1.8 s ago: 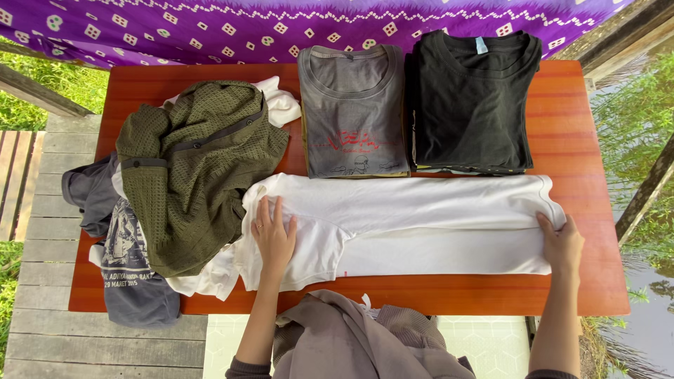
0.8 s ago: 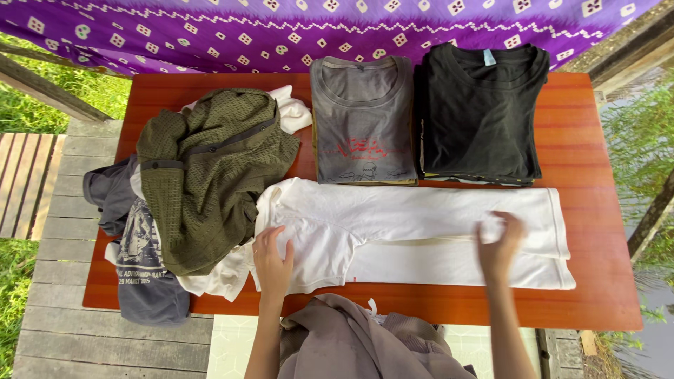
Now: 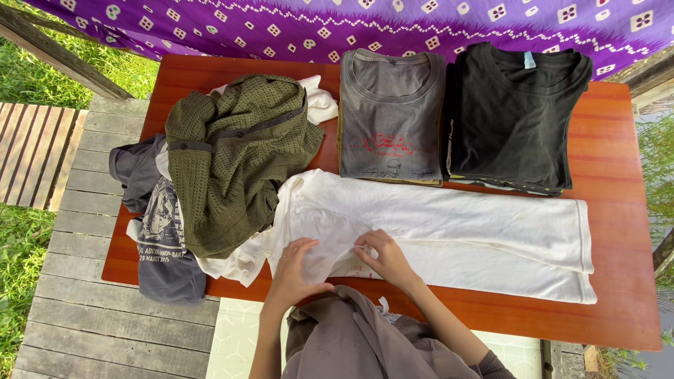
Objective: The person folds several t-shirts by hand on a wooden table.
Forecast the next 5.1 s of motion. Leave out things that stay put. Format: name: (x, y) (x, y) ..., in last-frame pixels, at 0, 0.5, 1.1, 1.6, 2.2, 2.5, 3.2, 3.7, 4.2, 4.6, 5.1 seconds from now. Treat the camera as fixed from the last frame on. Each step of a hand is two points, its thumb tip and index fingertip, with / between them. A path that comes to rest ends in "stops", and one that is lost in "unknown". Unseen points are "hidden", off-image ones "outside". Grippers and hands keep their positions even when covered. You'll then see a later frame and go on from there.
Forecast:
white t-shirt with red logo: (427, 234) (427, 233) (428, 234) (429, 234) (431, 231) (433, 232) (440, 239) (440, 239) (434, 239) (428, 240) (424, 237)
left hand: (334, 286)/(316, 242) (323, 261)/(321, 247) (309, 222)/(311, 210) (309, 216)/(313, 193) (311, 191)/(308, 166) (301, 184)/(293, 163) (350, 210)/(343, 189) (340, 210)/(335, 193) (357, 234)/(355, 229) (445, 251)/(453, 235) (520, 304)/(538, 274)
right hand: (357, 252)/(358, 248) (364, 224)/(363, 228) (368, 240)/(369, 238) (376, 233)/(373, 215) (373, 239)/(370, 219) (373, 238)/(371, 221) (394, 229)/(402, 203) (535, 259)/(564, 243) (573, 268)/(569, 264) (595, 242)/(611, 235) (576, 210)/(594, 205)

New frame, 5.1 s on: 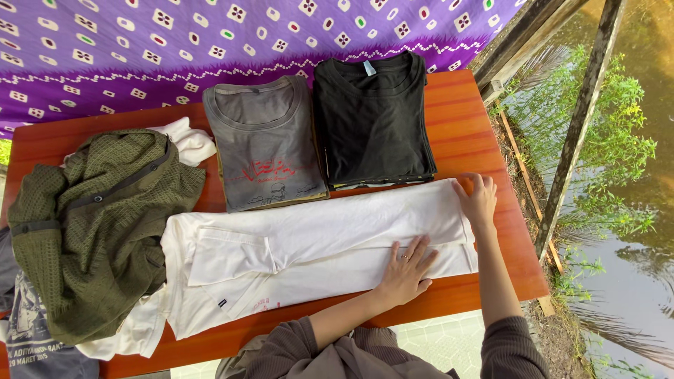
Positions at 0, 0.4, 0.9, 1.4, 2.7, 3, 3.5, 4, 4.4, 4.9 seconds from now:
white t-shirt with red logo: (321, 251) (316, 249) (309, 255) (305, 254) (302, 254) (290, 258) (275, 261) (259, 266) stops
left hand: (430, 282)/(436, 251) (433, 287)/(437, 251) (418, 238)/(410, 225) (416, 257)/(407, 222) (400, 251)/(398, 220) (342, 257)/(341, 228) (227, 294)/(214, 285) (222, 298)/(213, 305) (220, 298)/(224, 301) (214, 307)/(209, 292)
right hand: (453, 185)/(466, 177) (455, 229)/(473, 223) (426, 238)/(426, 219) (427, 203)/(428, 191) (403, 195)/(413, 197) (339, 196)/(351, 188) (227, 223)/(238, 217) (211, 230)/(220, 227) (216, 207)/(223, 211) (209, 226)/(213, 218)

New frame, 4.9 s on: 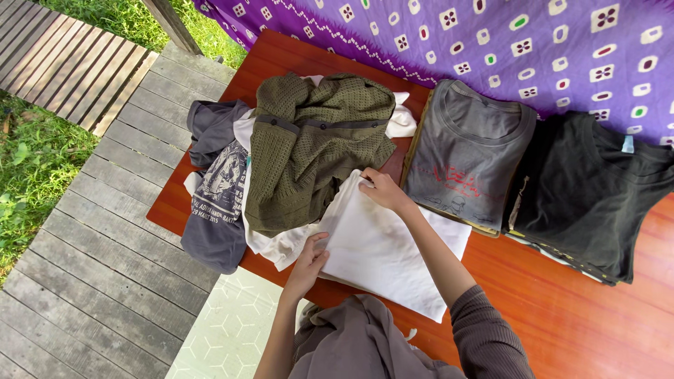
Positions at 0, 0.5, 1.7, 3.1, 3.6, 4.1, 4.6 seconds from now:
white t-shirt with red logo: (386, 247) (383, 247) (393, 235) (403, 244) (401, 247) stops
left hand: (327, 253)/(326, 237) (371, 235)/(364, 210) (330, 208)/(354, 199) (393, 173)/(394, 161) (350, 245)/(344, 244) (346, 258)/(343, 260) (349, 270)/(342, 249)
right hand: (359, 184)/(363, 178) (369, 182)/(368, 165) (345, 253)/(342, 243) (475, 214)/(481, 197) (449, 271)/(447, 273) (443, 296)/(443, 304) (433, 309)/(440, 305)

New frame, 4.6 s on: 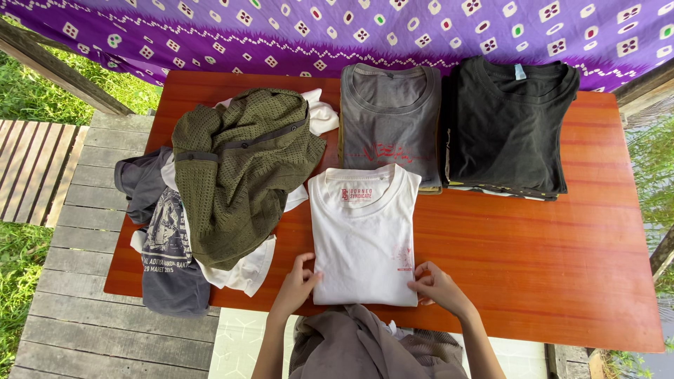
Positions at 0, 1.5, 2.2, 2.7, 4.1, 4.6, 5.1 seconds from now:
white t-shirt with red logo: (364, 237) (364, 241) (366, 239) (362, 241) (387, 127) stops
left hand: (321, 272)/(311, 254) (353, 210)/(340, 187) (337, 230)/(322, 212) (327, 237)/(318, 227) (357, 123)/(345, 109) (348, 141)/(336, 117) (366, 150)/(348, 127)
right hand: (410, 281)/(417, 275) (378, 213)/(398, 185) (404, 228)/(417, 208) (399, 243)/(406, 232) (425, 129)/(425, 118) (427, 148)/(433, 137) (418, 156)/(445, 130)

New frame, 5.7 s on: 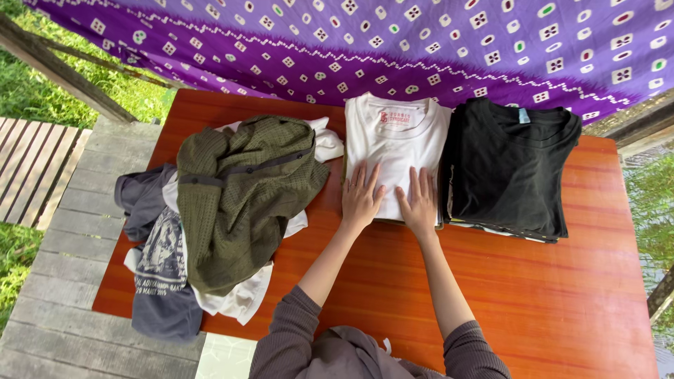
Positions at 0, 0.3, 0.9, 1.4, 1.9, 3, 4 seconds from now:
blue-grey t-shirt with white print: (160, 253) (160, 253) (157, 249) (139, 269) (264, 279) (406, 236) (407, 250)
left hand: (384, 188)/(376, 165) (340, 197)/(333, 177) (179, 260)/(158, 255) (116, 318)/(127, 312) (333, 319)/(342, 313) (300, 187)/(303, 181) (347, 198)/(337, 174)
right hand: (398, 189)/(414, 167) (403, 202)/(415, 183) (278, 270)/(269, 245) (252, 282)/(239, 260) (331, 268)/(323, 248) (506, 267)/(507, 251) (452, 279)/(452, 267)

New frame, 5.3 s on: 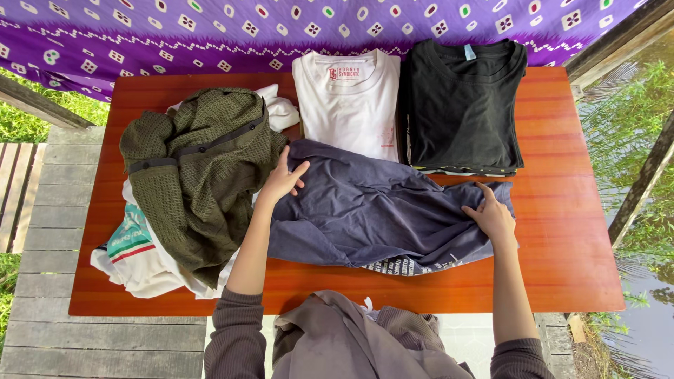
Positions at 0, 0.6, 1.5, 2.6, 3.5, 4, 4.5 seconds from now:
blue-grey t-shirt with white print: (379, 214) (390, 226) (376, 196) (380, 198) (385, 171) (385, 182) (384, 189)
left hand: (306, 163)/(288, 153) (275, 212)/(270, 208) (329, 278)/(318, 251) (244, 296)/(248, 284) (258, 223)/(245, 217) (243, 246)/(243, 243) (247, 255)/(246, 251)
right hand: (463, 211)/(481, 185) (523, 212)/(531, 206) (429, 271)/(426, 249) (540, 251)/(544, 253) (505, 210)/(508, 210) (530, 225)/(530, 224) (534, 228)/(531, 230)

